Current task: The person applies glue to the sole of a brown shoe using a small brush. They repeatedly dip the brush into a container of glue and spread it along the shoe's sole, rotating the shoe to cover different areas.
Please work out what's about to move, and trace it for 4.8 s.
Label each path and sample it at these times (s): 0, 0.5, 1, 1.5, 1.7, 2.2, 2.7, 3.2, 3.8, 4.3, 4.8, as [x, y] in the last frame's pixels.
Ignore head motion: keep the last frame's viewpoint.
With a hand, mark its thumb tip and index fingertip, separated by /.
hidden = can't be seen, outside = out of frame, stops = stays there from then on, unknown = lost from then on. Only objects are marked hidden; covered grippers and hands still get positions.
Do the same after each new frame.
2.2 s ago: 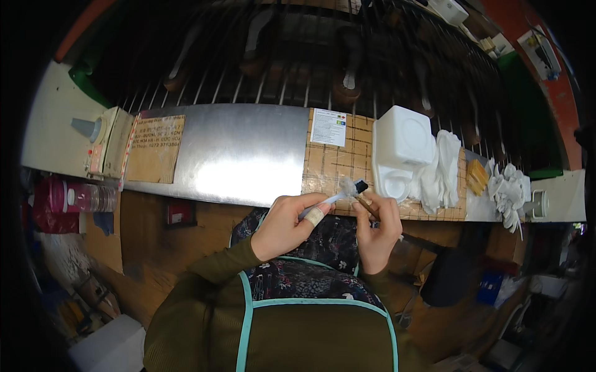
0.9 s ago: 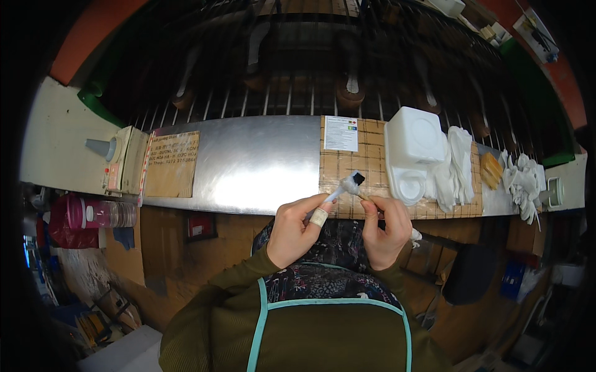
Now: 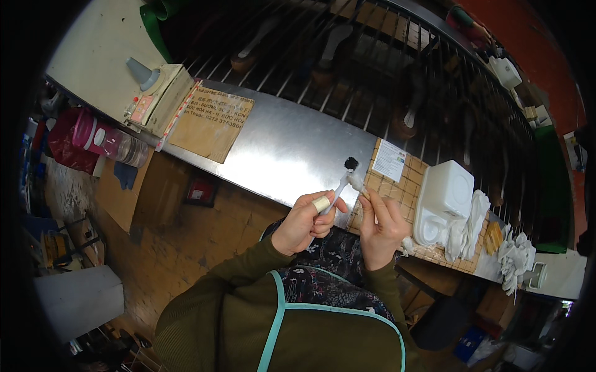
white glue brush with black bristles: [335, 193] [340, 208] [345, 210] [345, 209] [350, 215] [351, 219] [352, 219] [352, 220] [355, 219] [291, 172] [209, 155]
wooden stick with white wrapped ends: [378, 212] [383, 216] [387, 222] [387, 230] [376, 237] [398, 227] [407, 236] [399, 222] [398, 227] [385, 210] [267, 149]
left hand: [328, 191]/[342, 210] [334, 201]/[346, 222] [339, 209]/[348, 227] [341, 218]/[345, 229] [345, 220]/[349, 235] [346, 220]/[349, 239] [348, 221]/[351, 237] [349, 224]/[347, 232] [349, 221]/[355, 237] [292, 169]/[301, 177] [223, 154]/[213, 145]
right hand: [363, 199]/[370, 190] [373, 205]/[380, 193] [381, 212]/[387, 211] [381, 220]/[387, 221] [368, 228]/[371, 224] [394, 219]/[398, 217] [394, 226]/[396, 218] [384, 213]/[386, 212] [387, 217]/[390, 217] [373, 201]/[368, 190] [243, 130]/[235, 130]

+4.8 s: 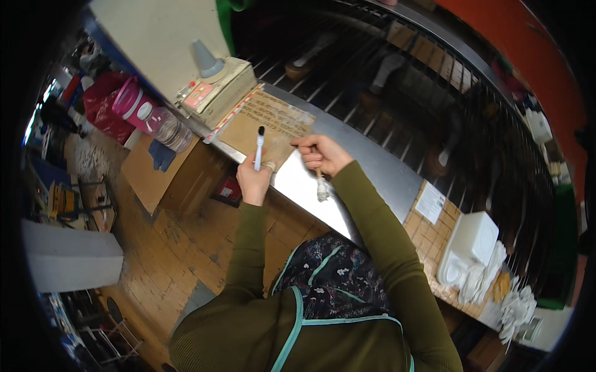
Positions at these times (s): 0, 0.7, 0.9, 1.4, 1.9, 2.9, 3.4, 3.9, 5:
white glue brush with black bristles: [258, 160] [269, 160] [268, 159] [262, 158] [266, 171] [469, 155] [467, 287] [458, 281] [456, 283]
wooden stick with white wrapped ends: [317, 167] [317, 140] [315, 142] [339, 136] [300, 143] [305, 146] stops
brown shoe on a teal last: [444, 149] [444, 149] [444, 149] [444, 149] [444, 149] [442, 156] [383, 243] [396, 190] [413, 202]
left hand: [272, 163]/[263, 151] [282, 161]/[269, 154] [280, 160]/[267, 153] [277, 161]/[263, 155] [251, 161]/[252, 152] [397, 201]/[415, 212] [353, 253]/[381, 241] [372, 226]/[389, 173] [409, 192]/[416, 150]
right hand: [301, 144]/[291, 143] [306, 137]/[311, 135] [302, 139]/[310, 140] [330, 131]/[333, 132] [300, 141]/[299, 123] [457, 146]/[456, 155] [464, 283]/[458, 282] [459, 284]/[460, 282] [454, 283]/[458, 283]

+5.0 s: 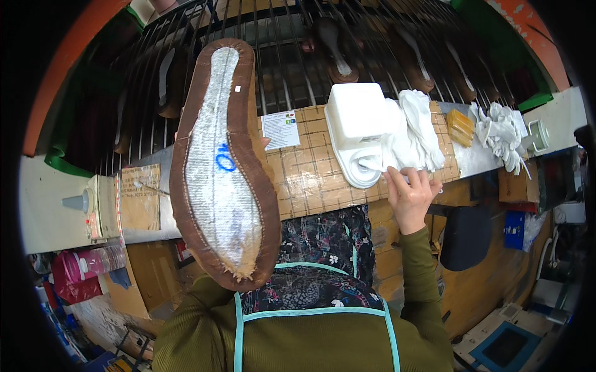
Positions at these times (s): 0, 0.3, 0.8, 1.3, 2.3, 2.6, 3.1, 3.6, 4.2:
white glue brush with black bristles: [389, 173] [395, 181] [396, 158] [315, 168] [326, 147] [329, 165] [332, 184] [346, 189] [333, 218]
brown shoe on a teal last: [224, 166] [226, 164] [275, 160] [260, 177] [257, 176] [260, 177] [266, 173] [273, 177] [263, 162]
left hand: [192, 173]/[189, 126] [184, 164]/[190, 120] [255, 150]/[237, 118] [263, 163]/[251, 162] [269, 157]/[251, 155] [277, 155]/[251, 148] [284, 146]/[254, 128] [291, 147]/[259, 120] [276, 143]/[245, 115]
right hand: [388, 174]/[391, 171] [397, 176]/[398, 183] [396, 167]/[405, 157] [315, 176]/[313, 158] [329, 151]/[326, 137] [331, 167]/[327, 152] [334, 187]/[332, 173] [345, 179]/[344, 164] [334, 224]/[334, 211]

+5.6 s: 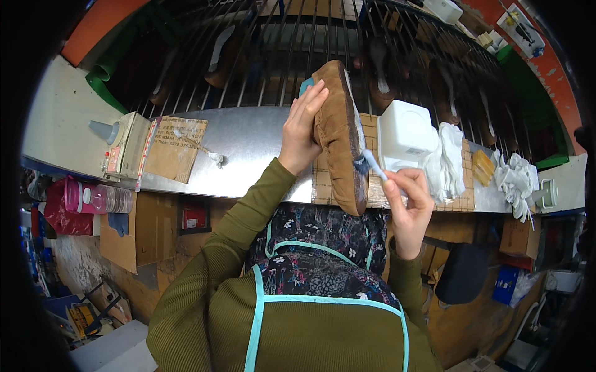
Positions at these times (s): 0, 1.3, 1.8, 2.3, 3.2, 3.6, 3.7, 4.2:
white glue brush with black bristles: [382, 175] [420, 129] [416, 168] [423, 192] [411, 167] [401, 125] [405, 115] [409, 126]
brown shoe on a teal last: [340, 138] [371, 129] [355, 159] [302, 153] [362, 154] [355, 157] stops
left hand: [337, 131]/[329, 90] [365, 184]/[372, 115] [346, 230]/[370, 178] [253, 123]/[307, 115] [343, 151]/[354, 131] [344, 176]/[349, 134] [344, 178]/[349, 134] [343, 170]/[349, 129]
right hand: [384, 183]/[386, 171] [411, 135]/[415, 118] [415, 171]/[415, 160] [423, 192]/[425, 192] [411, 172]/[417, 163] [404, 133]/[407, 125] [409, 122]/[412, 115] [407, 130]/[412, 121]

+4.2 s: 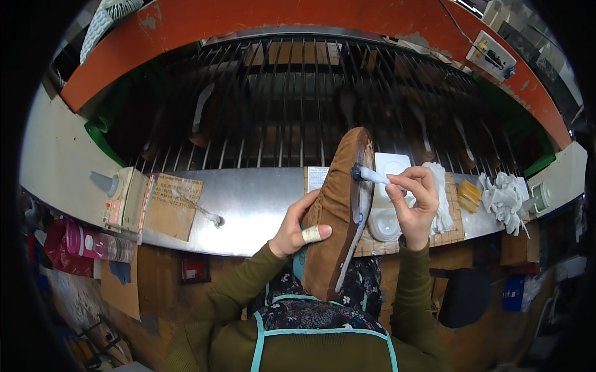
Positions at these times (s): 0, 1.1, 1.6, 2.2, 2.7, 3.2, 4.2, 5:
white glue brush with black bristles: [387, 181] [382, 225] [369, 241] [361, 219] [363, 248] [370, 261] [378, 243] [316, 244]
brown shoe on a teal last: [339, 215] [340, 225] [329, 219] [318, 215] [317, 207] [318, 208] [324, 209] [297, 268]
left hand: [329, 230]/[333, 189] [330, 215]/[340, 196] [316, 207]/[325, 190] [311, 215]/[311, 189] [310, 199]/[311, 178] [309, 189]/[313, 176] [314, 171]/[330, 173] [319, 293]/[333, 278]
right hand: [386, 185]/[390, 176] [383, 231]/[387, 221] [372, 245]/[372, 238] [362, 224]/[366, 217] [362, 250]/[364, 242] [370, 264]/[371, 255] [375, 246]/[378, 237] [319, 248]/[309, 235]

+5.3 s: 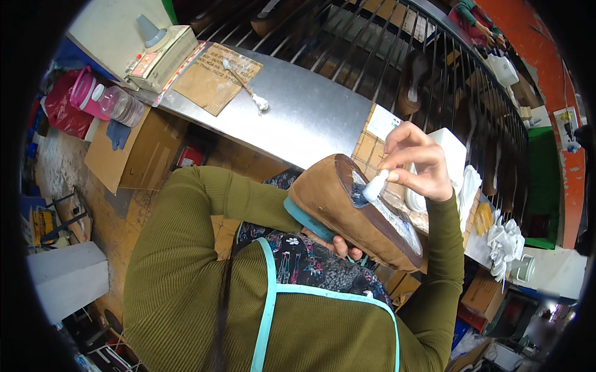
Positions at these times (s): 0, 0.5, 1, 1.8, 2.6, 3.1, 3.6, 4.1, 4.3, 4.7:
white glue brush with black bristles: [383, 176] [385, 180] [440, 227] [431, 217] [410, 188] [410, 191] [389, 198] [390, 203] [434, 224] [427, 215]
brown shoe on a teal last: [354, 210] [361, 221] [366, 157] [384, 148] [393, 150] [390, 147] [391, 145] [388, 142] [386, 142] [375, 142]
left hand: [373, 243]/[384, 243] [381, 223]/[391, 235] [361, 119]/[386, 140] [367, 103]/[394, 127] [379, 107]/[403, 133] [378, 99]/[402, 126] [378, 99]/[402, 123] [375, 96]/[403, 122] [365, 96]/[399, 123] [357, 99]/[385, 115]
right hand: [385, 181]/[382, 165] [392, 189]/[390, 173] [439, 230]/[443, 227] [434, 220]/[429, 222] [418, 190]/[425, 183] [415, 194]/[424, 185] [395, 205]/[403, 196] [397, 210]/[407, 203] [433, 230]/[440, 229] [439, 217]/[442, 214]

